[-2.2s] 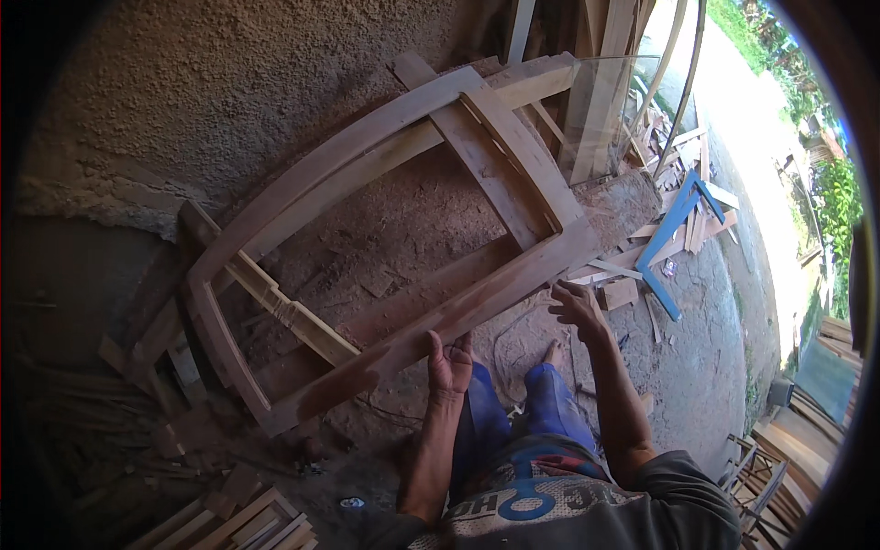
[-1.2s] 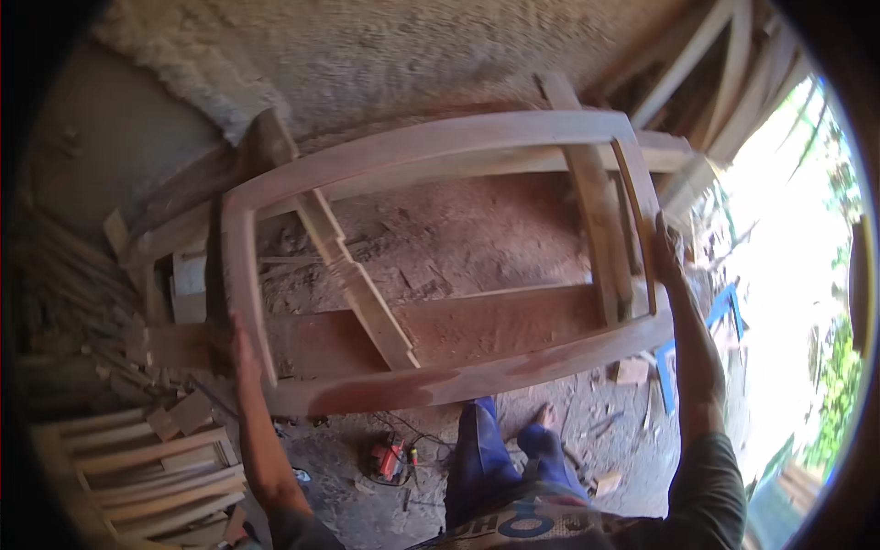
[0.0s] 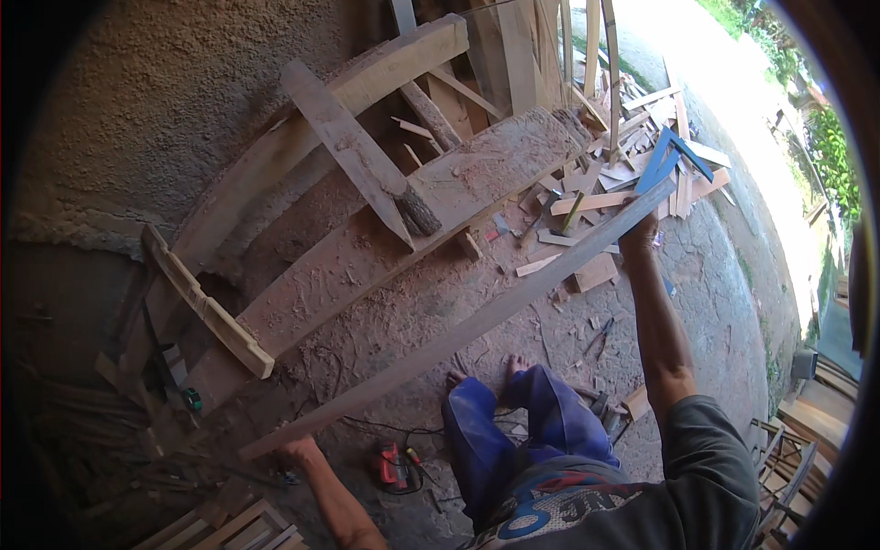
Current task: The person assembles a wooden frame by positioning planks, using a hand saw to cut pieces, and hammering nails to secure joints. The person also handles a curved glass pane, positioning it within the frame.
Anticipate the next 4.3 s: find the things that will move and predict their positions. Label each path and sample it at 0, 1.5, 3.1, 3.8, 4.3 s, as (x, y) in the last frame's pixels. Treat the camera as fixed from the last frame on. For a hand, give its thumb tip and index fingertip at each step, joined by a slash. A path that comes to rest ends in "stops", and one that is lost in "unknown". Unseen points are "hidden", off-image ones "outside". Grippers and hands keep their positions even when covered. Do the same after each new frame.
wooden frame: (474, 327) (454, 317) (458, 315) (464, 315) (475, 317)
long wooden frame rail: (481, 320) (451, 266) (457, 236) (465, 251) (482, 251)
hammer with thick wooden handle: (591, 396) hidden (581, 395) (551, 314) (509, 291)
left hand: (265, 427)/(266, 418) (293, 378)/(284, 376) (379, 319)/(356, 318) (395, 322)/(366, 324) (438, 297)/(411, 296)
right hand: (643, 195)/(634, 194) (566, 206)/(553, 200) (578, 386)/(579, 387) (559, 317)/(554, 314) (519, 291)/(521, 287)

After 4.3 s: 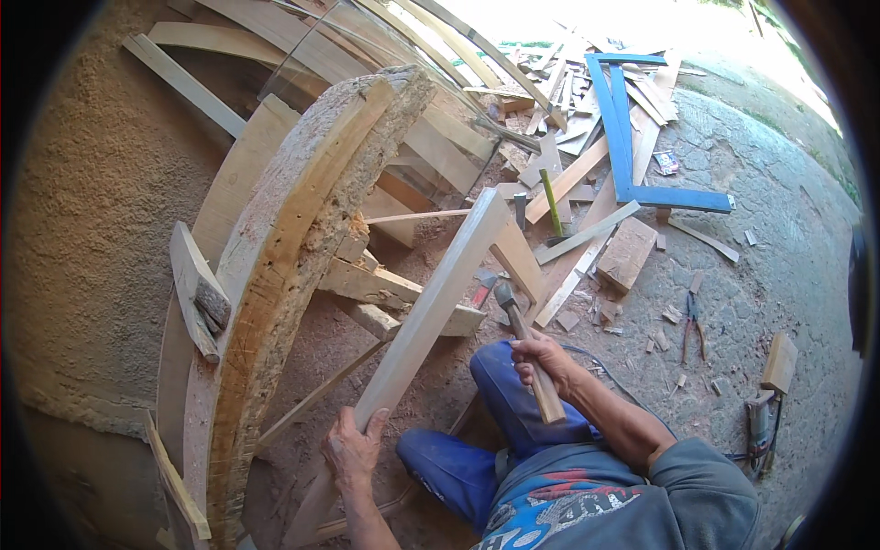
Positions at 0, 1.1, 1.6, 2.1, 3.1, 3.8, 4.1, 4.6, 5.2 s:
wooden frame: (465, 415) (464, 417) (466, 417) (468, 416) (424, 443) (406, 493) (426, 465) (429, 461) (423, 465)
long wooden frame rail: (426, 319) (429, 326) (426, 337) (428, 335) (382, 402) (380, 426) (364, 441) (363, 433) (353, 437)
hammer with thick wooden handle: (528, 351) (530, 368) (508, 374) (515, 370) (525, 408) (390, 545) (388, 539) (386, 532) (403, 537)
left hand: (385, 411)/(354, 421) (410, 395)/(387, 382) (414, 393)/(409, 359) (416, 393)/(408, 359) (379, 430)/(352, 412) outside/(301, 532) (291, 549)/(310, 537) (292, 547)/(311, 532) (287, 549)/(303, 531)
right hand: (514, 345)/(519, 337) (517, 338)/(511, 343) (495, 331)/(488, 340) (494, 333)/(498, 342) (503, 396)/(491, 403) (368, 545)/(373, 545) (366, 539)/(368, 537) (355, 529)/(359, 538) (370, 536)/(383, 540)

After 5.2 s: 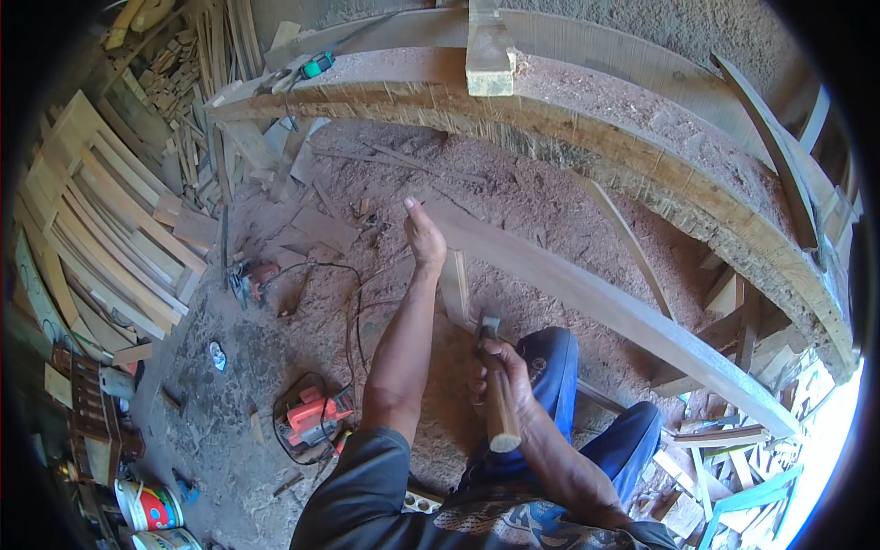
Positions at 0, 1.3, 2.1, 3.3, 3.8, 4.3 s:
long wooden frame rail: (612, 305) (613, 305) (596, 310) (520, 304) (516, 310) (542, 299)
hammer with thick wooden handle: (496, 382) (518, 378) (605, 422) (709, 519) (632, 519) hidden
left hand: (404, 199)/(430, 216) (404, 202)/(434, 214) (393, 193)/(387, 191) (387, 187)/(379, 177) (398, 186)/(397, 190) (420, 192)/(414, 188)
right hand: (487, 338)/(474, 348) (515, 339)/(494, 339) (562, 384)/(542, 378) (669, 485)/(663, 485) (631, 490)/(641, 489) (605, 359)/(617, 338)

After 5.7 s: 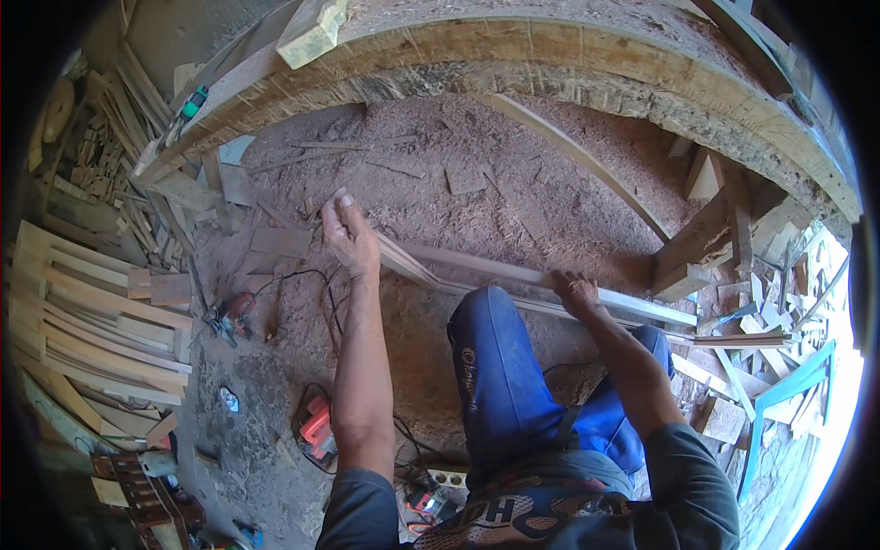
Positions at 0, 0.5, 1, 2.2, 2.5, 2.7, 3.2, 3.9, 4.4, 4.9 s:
wooden frame: (529, 305) (557, 308) (604, 321) (560, 316) (548, 317) (551, 317) (565, 319) (594, 320) (593, 322) (617, 325)
long wooden frame rail: (523, 276) (550, 292) stops
left hand: (344, 197)/(344, 191) (353, 201)/(351, 195) (351, 203)/(351, 188) (418, 214)/(412, 209) (429, 213)/(406, 222) (431, 219)/(410, 227) (421, 211)/(401, 226) (450, 201)/(437, 212) (561, 98)/(542, 32) (574, 86)/(542, 16)
right hand: (559, 292)/(555, 276) (601, 317)/(602, 308) (778, 300)/(779, 303) (781, 296)/(780, 308) (782, 297)/(778, 314) (783, 296)/(779, 316) (780, 300)/(775, 319) (772, 304)/(770, 314) (784, 264)/(791, 252) (786, 256)/(783, 247)

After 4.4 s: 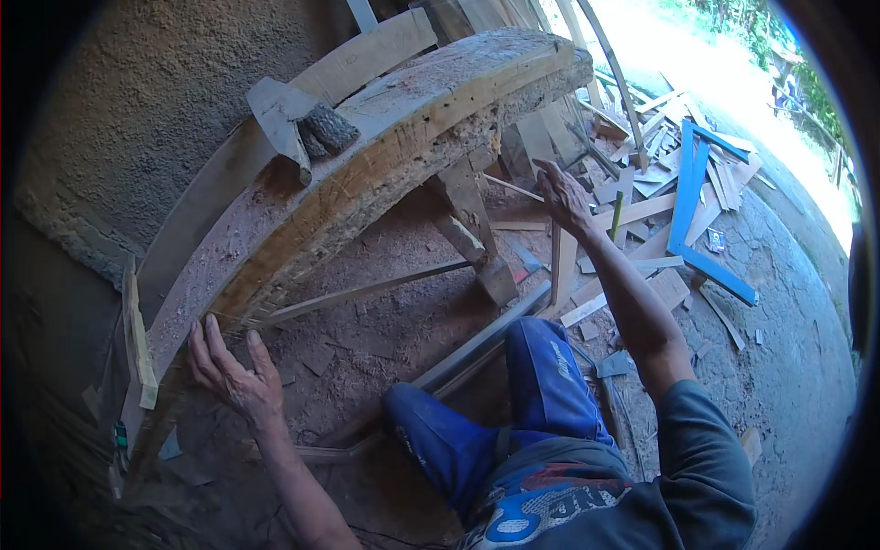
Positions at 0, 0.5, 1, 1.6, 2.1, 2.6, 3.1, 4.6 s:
wooden frame: (461, 378) (480, 372) (474, 376) (475, 367) (468, 375) (462, 389) stops
clear glass pane: (539, 124) (539, 124) (539, 124) (539, 124) (539, 124) (539, 124) (539, 124) (485, 34)
left hand: (248, 333)/(208, 316) (245, 322)/(199, 313) (244, 450)/(210, 473) (267, 443)/(236, 447) (255, 469)/(231, 473) (246, 478)/(221, 480) (256, 398)/(223, 389) (440, 216)/(453, 160)
right hand: (541, 177)/(539, 160) (536, 171)/(532, 165) (558, 197)/(561, 184) (530, 225)/(541, 202) (525, 240)/(536, 210) (478, 261)/(499, 205) (494, 262)/(513, 213) outside

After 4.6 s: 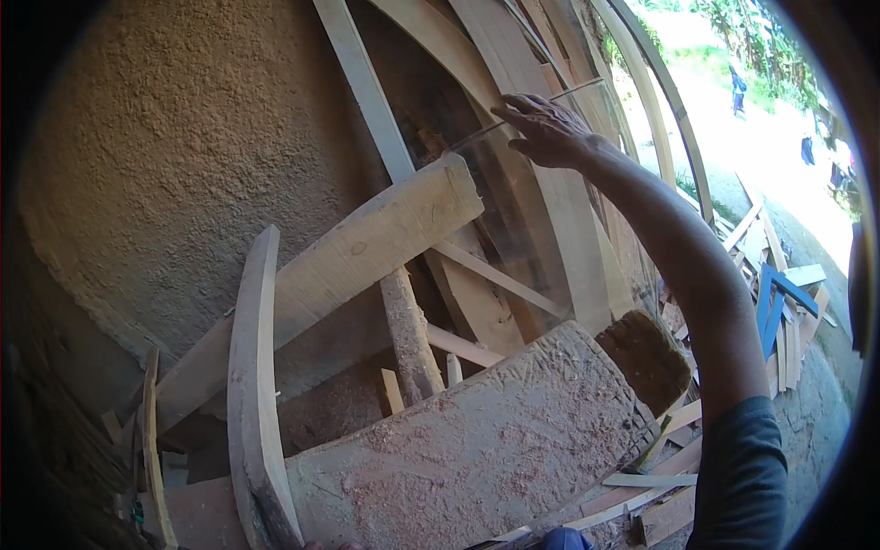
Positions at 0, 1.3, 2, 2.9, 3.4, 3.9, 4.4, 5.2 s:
clear glass pane: (550, 213) (689, 296) (687, 288) (668, 257) (746, 306) (833, 403) hidden outside
left hand: outside outside (591, 340)/(582, 325) (628, 333)/(621, 330) (692, 339)/(678, 340) (812, 420)/(798, 420) unknown
right hand: (515, 140)/(498, 106) (664, 190)/(679, 174) (680, 217)/(688, 197) (726, 256)/(714, 254) (788, 294)/(771, 282) unknown

